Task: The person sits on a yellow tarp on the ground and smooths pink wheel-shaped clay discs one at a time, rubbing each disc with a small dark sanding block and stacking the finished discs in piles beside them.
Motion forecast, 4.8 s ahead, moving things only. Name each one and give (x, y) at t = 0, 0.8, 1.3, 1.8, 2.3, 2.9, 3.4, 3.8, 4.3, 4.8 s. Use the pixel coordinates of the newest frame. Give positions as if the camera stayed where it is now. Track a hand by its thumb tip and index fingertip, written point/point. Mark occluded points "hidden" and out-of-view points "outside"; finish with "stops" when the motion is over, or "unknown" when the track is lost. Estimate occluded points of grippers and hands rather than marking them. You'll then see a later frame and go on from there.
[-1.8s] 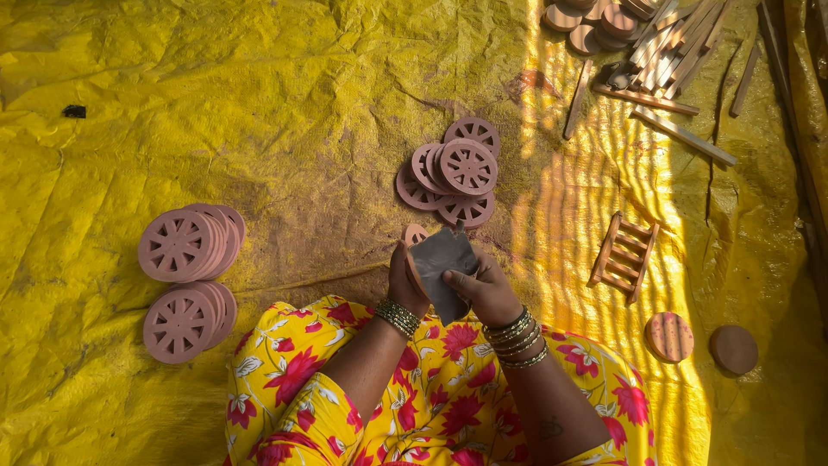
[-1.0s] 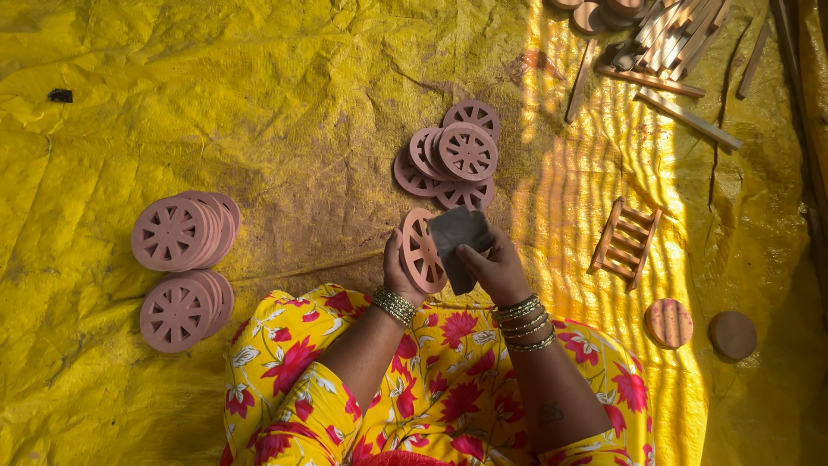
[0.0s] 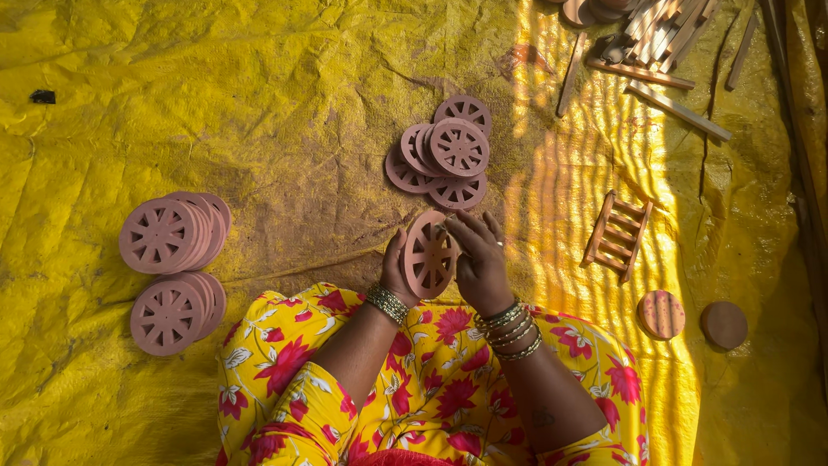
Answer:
dark sandpaper piece: (444, 234) (448, 246) (467, 233) (455, 256) (457, 265) (465, 239) (453, 249) stops
left hand: (397, 229)/(434, 222) (407, 239)/(439, 228) (413, 236)/(438, 232) (435, 261)/(434, 218) (450, 282)/(418, 209) (400, 241)/(427, 220) (414, 256)/(427, 207) stops
right hand: (459, 258)/(440, 227) (448, 258)/(446, 224) (449, 246)/(451, 235) (446, 245)/(438, 255) (452, 254)/(445, 264) (453, 244)/(458, 236) (441, 249)/(441, 241) (437, 252)/(439, 245) (440, 247)/(441, 250) (439, 248)/(439, 253)

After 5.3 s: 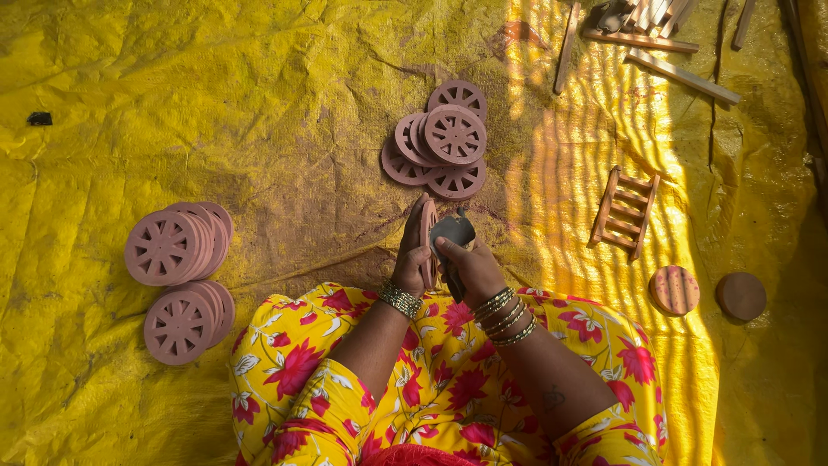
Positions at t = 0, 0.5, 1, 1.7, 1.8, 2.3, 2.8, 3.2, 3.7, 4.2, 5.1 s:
pink spoked wheel disc: (428, 242) (426, 244) (422, 242) (419, 240) (421, 241) (428, 248) (396, 226) (434, 225) (434, 213) (417, 220) (436, 236)
dark sandpaper piece: (453, 239) (453, 237) (444, 237) (442, 237) (450, 230) (446, 229) (400, 263) (444, 234) (493, 201) (415, 248) hidden
left hand: (422, 250)/(423, 197) (417, 247)/(419, 196) (415, 246)/(415, 196) (408, 238)/(411, 196) (406, 234)/(412, 197) (414, 224)/(436, 214) (363, 208)/(393, 199) (408, 206)/(407, 208) (414, 206)/(419, 213) (402, 205)/(419, 197) (441, 232)/(438, 215)
right hand: (443, 238)/(443, 236) (440, 238)/(440, 236) (438, 236)/(438, 234) (433, 242)/(435, 231) (433, 245)/(436, 230) (439, 241)/(451, 221) (435, 288)/(404, 256) (439, 245)/(449, 218) (480, 210)/(495, 192) (444, 275)/(421, 240) (448, 264)/(444, 227)

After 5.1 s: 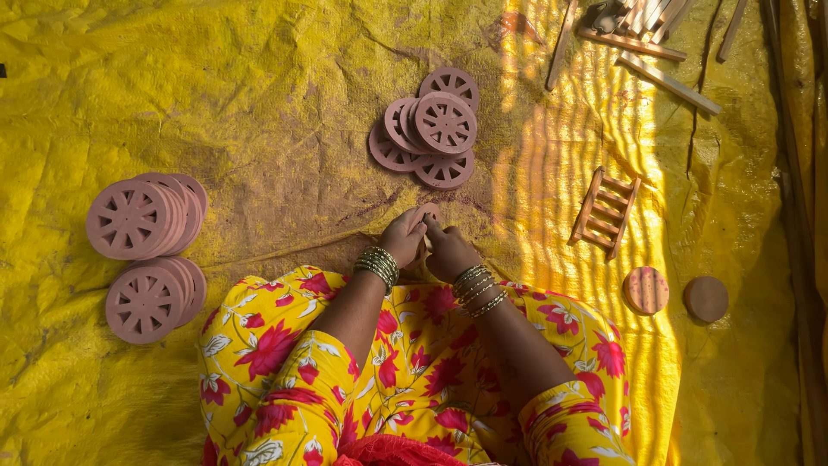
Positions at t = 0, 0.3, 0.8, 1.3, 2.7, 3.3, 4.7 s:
pink spoked wheel disc: (419, 225) (415, 230) (318, 184) (183, 299) (144, 300) stops
pink spoked wheel disc: (445, 122) (445, 122) (445, 122) (445, 122) (447, 125) (424, 211) hidden
dark sandpaper piece: hidden hidden (440, 229) (276, 228) (447, 166) (464, 193) hidden
left hand: (424, 222)/(422, 204) (412, 206)/(413, 201) (305, 184)/(297, 170) (190, 309)/(181, 307) (430, 199)/(428, 188) (414, 217)/(417, 189) (434, 254)/(436, 249)
right hand: (429, 254)/(427, 217) (414, 278)/(416, 230) (425, 254)/(430, 215) (289, 254)/(281, 230) (449, 172)/(450, 144) (453, 205)/(462, 181) (425, 220)/(423, 216)

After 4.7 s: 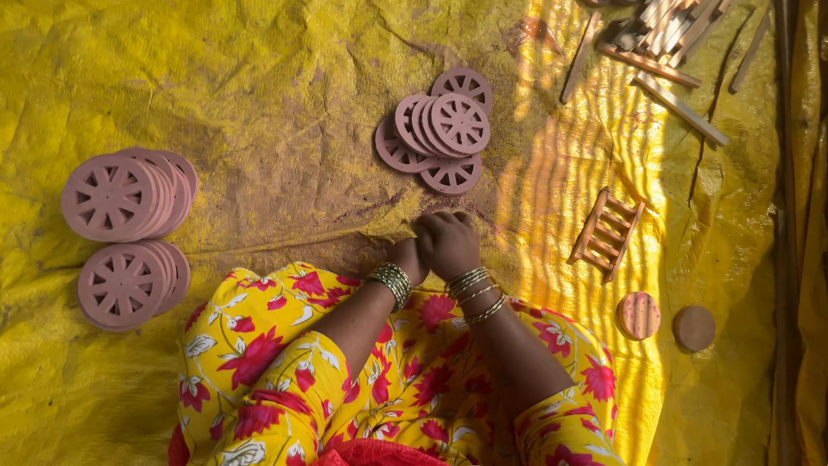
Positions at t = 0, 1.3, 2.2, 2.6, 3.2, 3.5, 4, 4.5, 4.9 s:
pink spoked wheel disc: hidden (448, 236) (418, 239) (434, 235) (442, 237) (439, 235) (435, 233) (432, 235) (429, 237)
dark sandpaper piece: hidden (443, 215) (435, 214) (431, 213) (434, 216) (433, 214) (432, 211) (426, 211) (404, 207)
right hand: (423, 223)/(421, 218) (453, 195)/(443, 198) (418, 207)/(419, 197) (440, 196)/(430, 194) (439, 197)/(430, 191) (406, 218)/(412, 213) (439, 194)/(430, 190) (429, 199)/(425, 195) (403, 210)/(409, 201)

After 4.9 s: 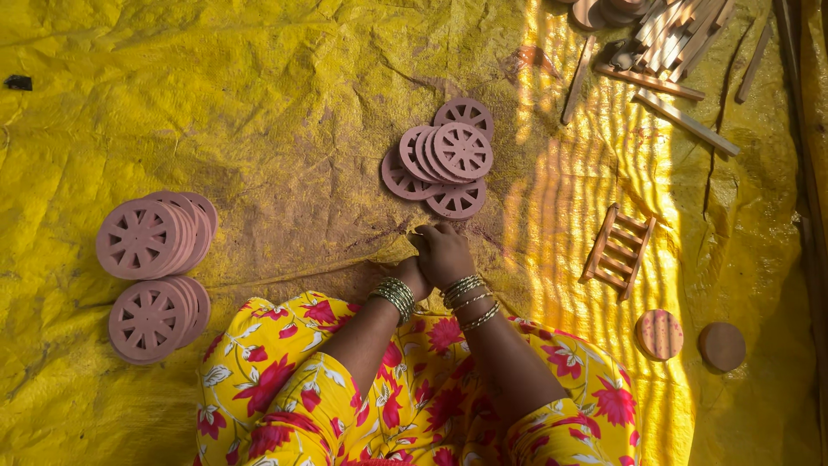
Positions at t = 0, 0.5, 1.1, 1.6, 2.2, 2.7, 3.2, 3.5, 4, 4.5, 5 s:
pink spoked wheel disc: (439, 261) (436, 263) (434, 259) (422, 256) (428, 262) (430, 261) (432, 259) (433, 258) (442, 261) (453, 263) (466, 267)
dark sandpaper piece: (414, 233) (436, 234) (435, 232) (418, 226) (420, 234) (413, 232) (406, 231) (427, 227) (438, 231) (451, 235) (463, 240)
left hand: (435, 273)/(431, 270) (432, 274)/(435, 264) (436, 279)/(433, 266) (427, 267)/(428, 255) (429, 277)/(431, 268) (434, 276)/(432, 272) (428, 272)/(421, 266) (428, 273)/(429, 264) (431, 271)/(428, 266) (429, 249)/(430, 244) (449, 287)/(454, 261)
right hand: (413, 235)/(419, 226) (434, 225)/(432, 217) (438, 220)/(432, 210) (422, 218)/(418, 210) (422, 228)/(420, 220) (421, 236)/(424, 224) (415, 231)/(416, 218) (433, 222)/(426, 213) (424, 232)/(422, 219) (426, 231)/(424, 217) (479, 223)/(464, 236)

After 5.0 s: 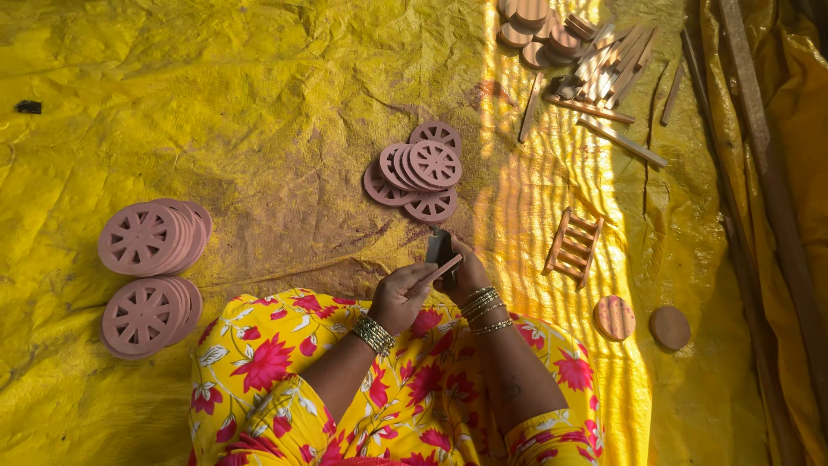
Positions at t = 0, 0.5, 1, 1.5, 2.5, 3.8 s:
pink spoked wheel disc: (442, 269) (421, 293) (416, 260) (392, 266) (393, 253) (394, 251)
dark sandpaper piece: (440, 249) (423, 248) (458, 221) (411, 236) (408, 243) (414, 280)
left hand: (428, 289)/(432, 264) (438, 291)/(442, 259) (422, 271)/(428, 227) (378, 239)/(408, 230) (371, 235)/(393, 223) (378, 244)/(399, 222)
right hand: (454, 233)/(440, 245) (439, 256)/(432, 244) (464, 233)/(460, 220) (405, 274)/(403, 249) (417, 281)/(401, 239) (412, 279)/(405, 264)

